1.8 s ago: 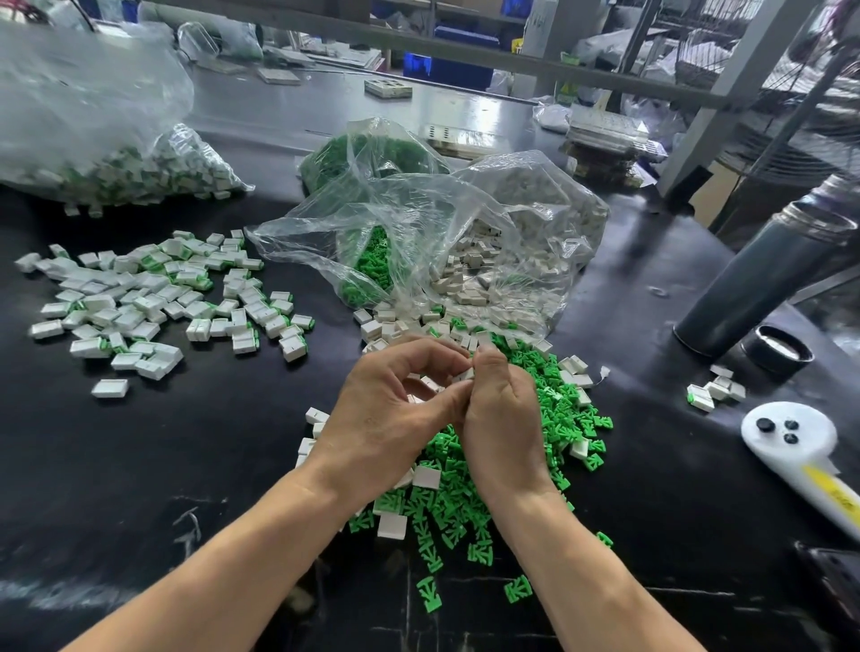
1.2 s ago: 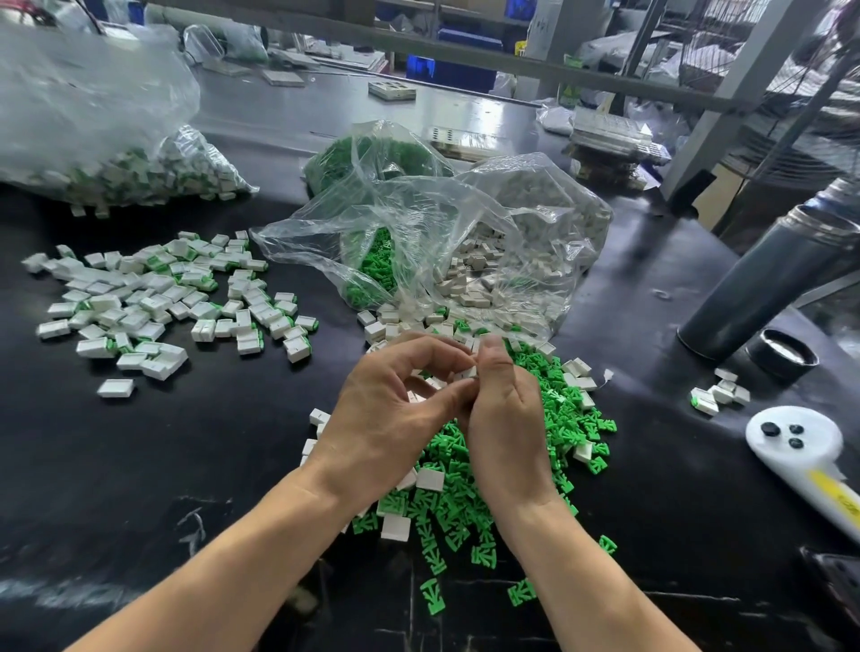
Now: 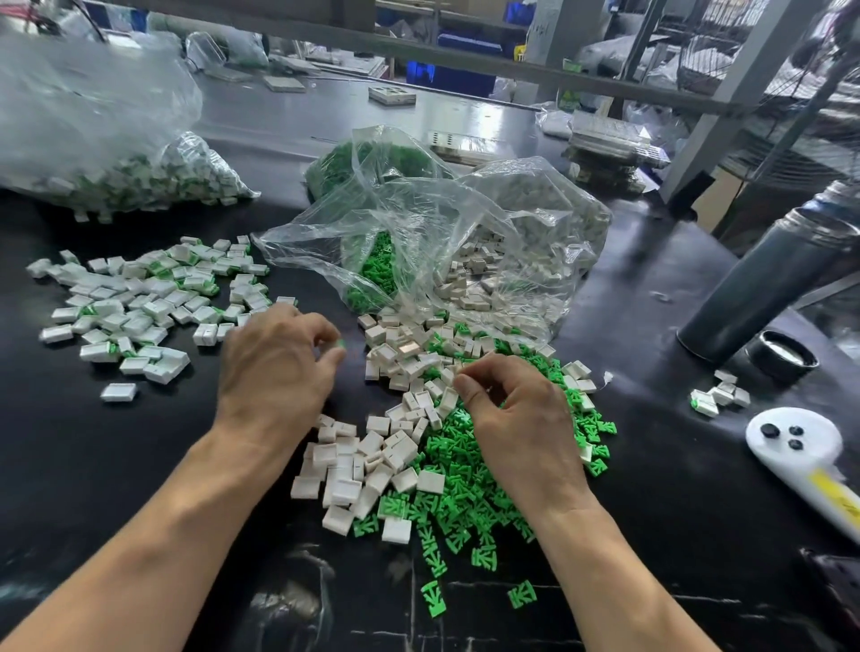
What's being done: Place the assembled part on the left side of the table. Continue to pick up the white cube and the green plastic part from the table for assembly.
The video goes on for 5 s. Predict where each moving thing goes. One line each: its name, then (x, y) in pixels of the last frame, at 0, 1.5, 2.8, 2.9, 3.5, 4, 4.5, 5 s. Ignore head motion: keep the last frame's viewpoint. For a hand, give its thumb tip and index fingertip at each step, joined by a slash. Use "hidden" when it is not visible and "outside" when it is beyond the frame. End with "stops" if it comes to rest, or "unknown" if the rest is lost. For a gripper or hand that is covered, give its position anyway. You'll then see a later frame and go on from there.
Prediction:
white cube with green insert: (333, 345) (286, 336) stops
green plastic clip: hidden hidden hidden (478, 369) (459, 368) (449, 371) stops
left hand: (346, 348)/(336, 334) (433, 387)/(431, 370) (435, 392)/(434, 373) (436, 392)/(435, 374) (440, 391)/(440, 373) (444, 389)/(440, 372) (446, 394)/(445, 375) (447, 389)/(440, 369)
right hand: (457, 376)/(459, 375) (483, 375)/(487, 373) (478, 378)/(481, 378) (477, 369)/(478, 370) (467, 371)/(468, 361) (457, 376)/(456, 370) (454, 376)/(451, 372) (453, 373)/(449, 380)

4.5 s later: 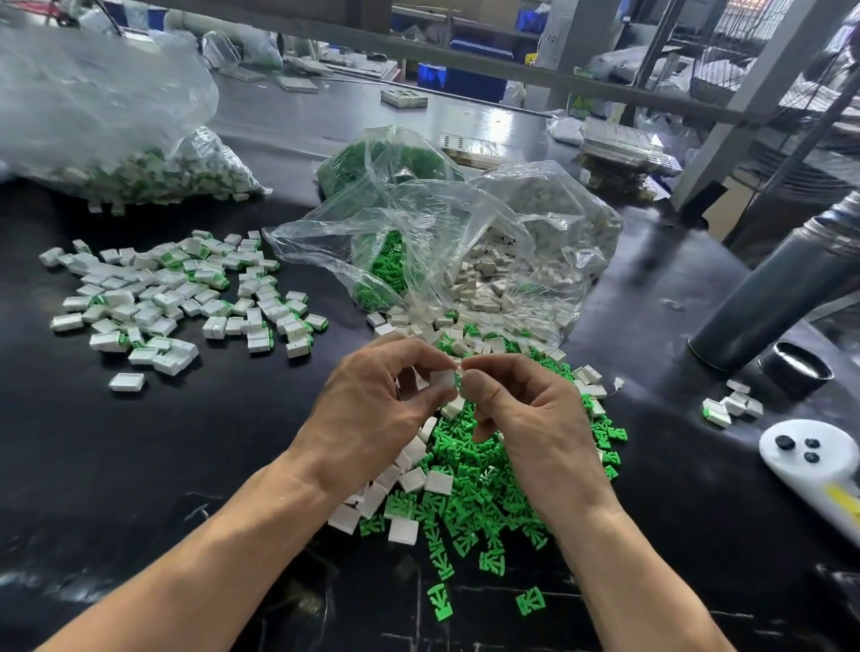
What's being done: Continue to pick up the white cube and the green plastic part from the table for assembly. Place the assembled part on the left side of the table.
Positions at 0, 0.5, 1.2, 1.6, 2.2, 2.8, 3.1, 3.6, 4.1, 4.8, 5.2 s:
white plastic cube: (442, 379) (441, 377) (443, 378) (443, 379) (445, 379) (453, 385) (453, 372) (469, 368) (482, 369) stops
green plastic clip: (458, 376) (456, 370) (458, 378) (458, 379) (459, 378) (464, 371) (467, 368) (479, 367) hidden hidden hidden
left hand: (457, 394)/(456, 374) (457, 388)/(451, 368) (454, 386)/(460, 371) (451, 385)/(460, 371) (451, 386)/(456, 372) (455, 388)/(464, 374) (461, 380)/(466, 354) (463, 371)/(473, 366) (484, 378)/(481, 368) stops
right hand: (465, 375)/(462, 372) (464, 372)/(459, 380) (463, 378)/(460, 375) (462, 378)/(458, 394) (461, 377)/(457, 393) (462, 384)/(457, 400) (468, 370)/(465, 393) (507, 330)/(441, 395) (498, 333)/(454, 400) (499, 347)/(437, 358) (496, 339)/(431, 359)

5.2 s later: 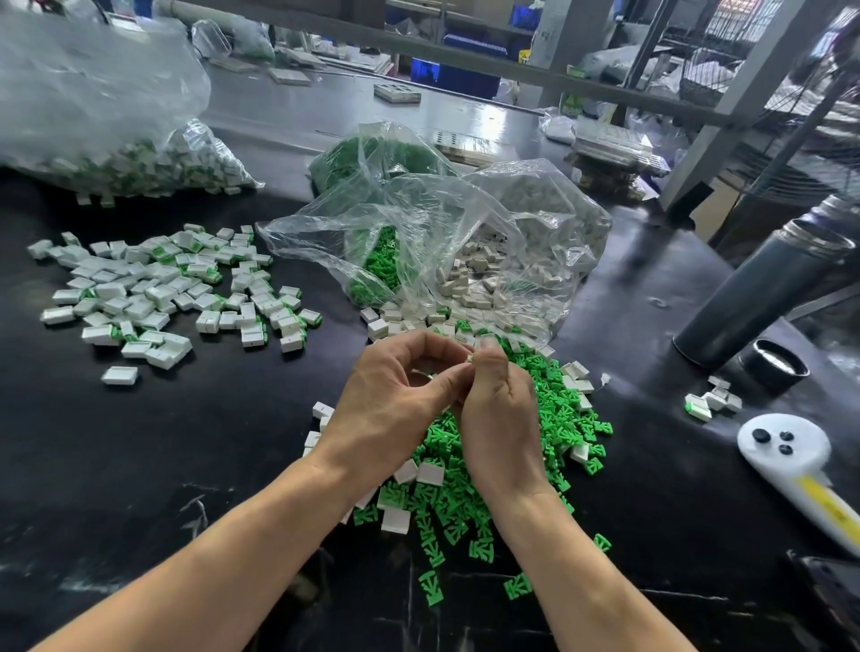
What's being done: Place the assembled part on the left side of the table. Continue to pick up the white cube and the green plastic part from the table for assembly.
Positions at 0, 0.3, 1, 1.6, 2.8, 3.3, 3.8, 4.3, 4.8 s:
white plastic cube: (469, 359) (456, 348) (427, 365) hidden (274, 349) stops
green plastic clip: hidden (463, 348) hidden hidden (284, 348) stops
white plastic cube: hidden hidden hidden hidden (394, 345) (426, 338) (434, 355) (431, 348) (437, 359)
left hand: (475, 370)/(471, 366) (462, 360)/(453, 351) (438, 372)/(436, 363) (358, 337)/(350, 322) (396, 353)/(403, 332) (433, 348)/(432, 329) (443, 365)/(450, 344) (443, 361)/(440, 341) (449, 370)/(457, 347)
right hand: (487, 335)/(424, 354) (482, 331)/(462, 348) (475, 348)/(470, 365) (489, 359)/(489, 370) (465, 382)/(481, 379) (459, 359)/(469, 348) (446, 359)/(454, 349) (457, 357)/(461, 347) (454, 362)/(454, 351)

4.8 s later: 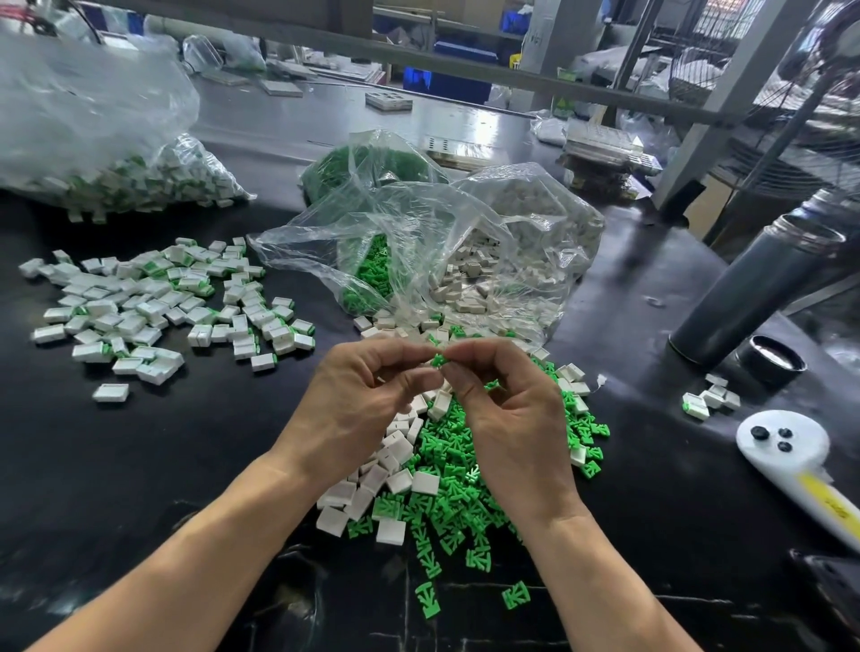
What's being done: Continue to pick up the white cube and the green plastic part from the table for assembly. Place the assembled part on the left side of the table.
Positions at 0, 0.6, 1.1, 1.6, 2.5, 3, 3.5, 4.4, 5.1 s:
white plastic cube: (427, 367) (424, 363) (427, 367) (428, 374) (424, 381) (432, 365) (465, 381) (459, 375) (418, 363)
left hand: (440, 377)/(448, 354) (429, 374)/(434, 360) (427, 379)/(433, 366) (419, 383)/(426, 373) (415, 390)/(424, 379) (437, 376)/(436, 363) (477, 393)/(473, 379) (468, 381)/(465, 375) (428, 374)/(424, 360)
right hand: (445, 369)/(444, 358) (444, 371)/(444, 360) (445, 373)/(443, 367) (437, 386)/(436, 380) (437, 386)/(433, 384) (482, 342)/(452, 354) (474, 340)/(424, 362) (483, 335)/(424, 364) (456, 355)/(455, 360)

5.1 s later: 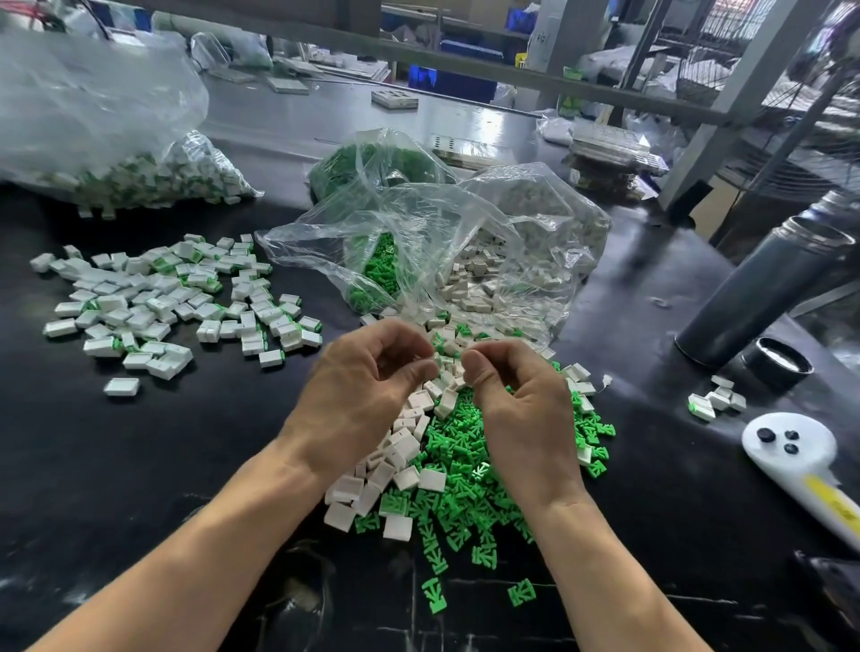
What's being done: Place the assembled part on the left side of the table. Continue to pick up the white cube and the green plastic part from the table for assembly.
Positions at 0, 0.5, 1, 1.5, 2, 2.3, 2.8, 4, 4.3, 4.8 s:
white plastic cube: (427, 360) (305, 335) (296, 349) stops
white plastic cube: hidden hidden hidden hidden (412, 358) (424, 365) (427, 357) (449, 366) (451, 366) (439, 367)
green plastic clip: hidden hidden hidden hidden hidden hidden (480, 363) (461, 364) (463, 364) (453, 368)
left hand: (436, 372)/(432, 358) (308, 333)/(307, 314) (413, 376)/(390, 365) (400, 368)/(397, 354) (413, 361)/(415, 350) (431, 370)/(436, 361) (432, 366)/(439, 347) (442, 372)/(440, 359) (450, 374)/(442, 361) (440, 375)/(439, 363)
right hand: (464, 354)/(462, 359) (486, 352)/(483, 367) (495, 361)/(495, 366) (477, 386)/(488, 384) (486, 376)/(495, 378) (496, 364)/(487, 346) (480, 364)/(485, 355) (469, 362)/(466, 360) (469, 363)/(470, 361) (457, 374)/(458, 372)

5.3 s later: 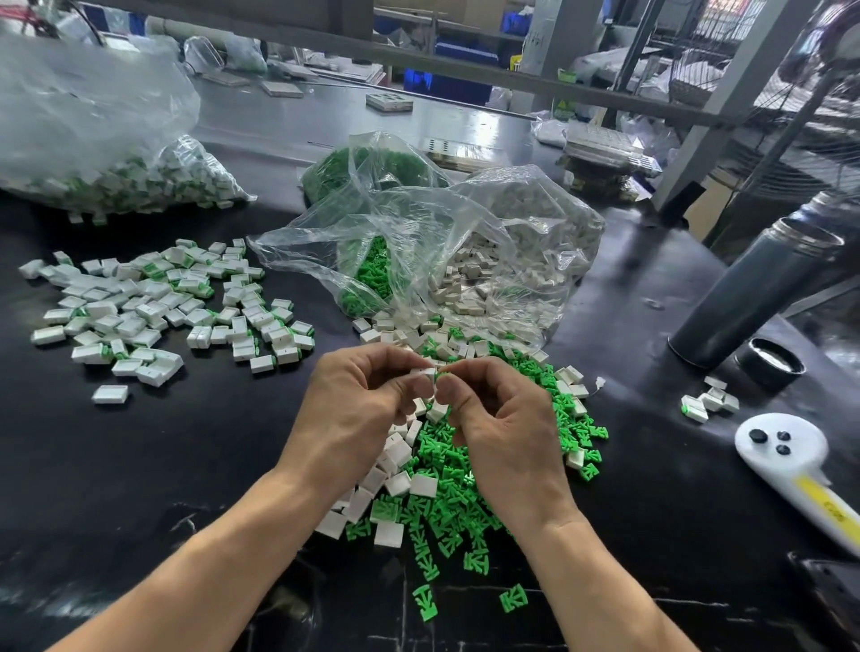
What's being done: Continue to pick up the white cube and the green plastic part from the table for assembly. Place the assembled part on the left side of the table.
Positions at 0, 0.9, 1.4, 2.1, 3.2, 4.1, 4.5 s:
white plastic cube: (426, 374) (447, 378) (469, 384) (468, 386) (467, 385) (439, 378) (343, 363)
green plastic clip: (437, 374) (459, 380) hidden hidden (479, 383) hidden hidden
left hand: (425, 380)/(432, 373) (451, 382)/(451, 370) (477, 394)/(477, 381) (476, 396)/(477, 386) (475, 392)/(474, 383) (449, 386)/(446, 371) (359, 361)/(350, 345)
right hand: (442, 380)/(440, 378) (487, 340)/(429, 388) (485, 344)/(441, 374) (484, 351)/(430, 359) (491, 344)/(439, 385) (451, 365)/(451, 378) (482, 363)/(471, 366)

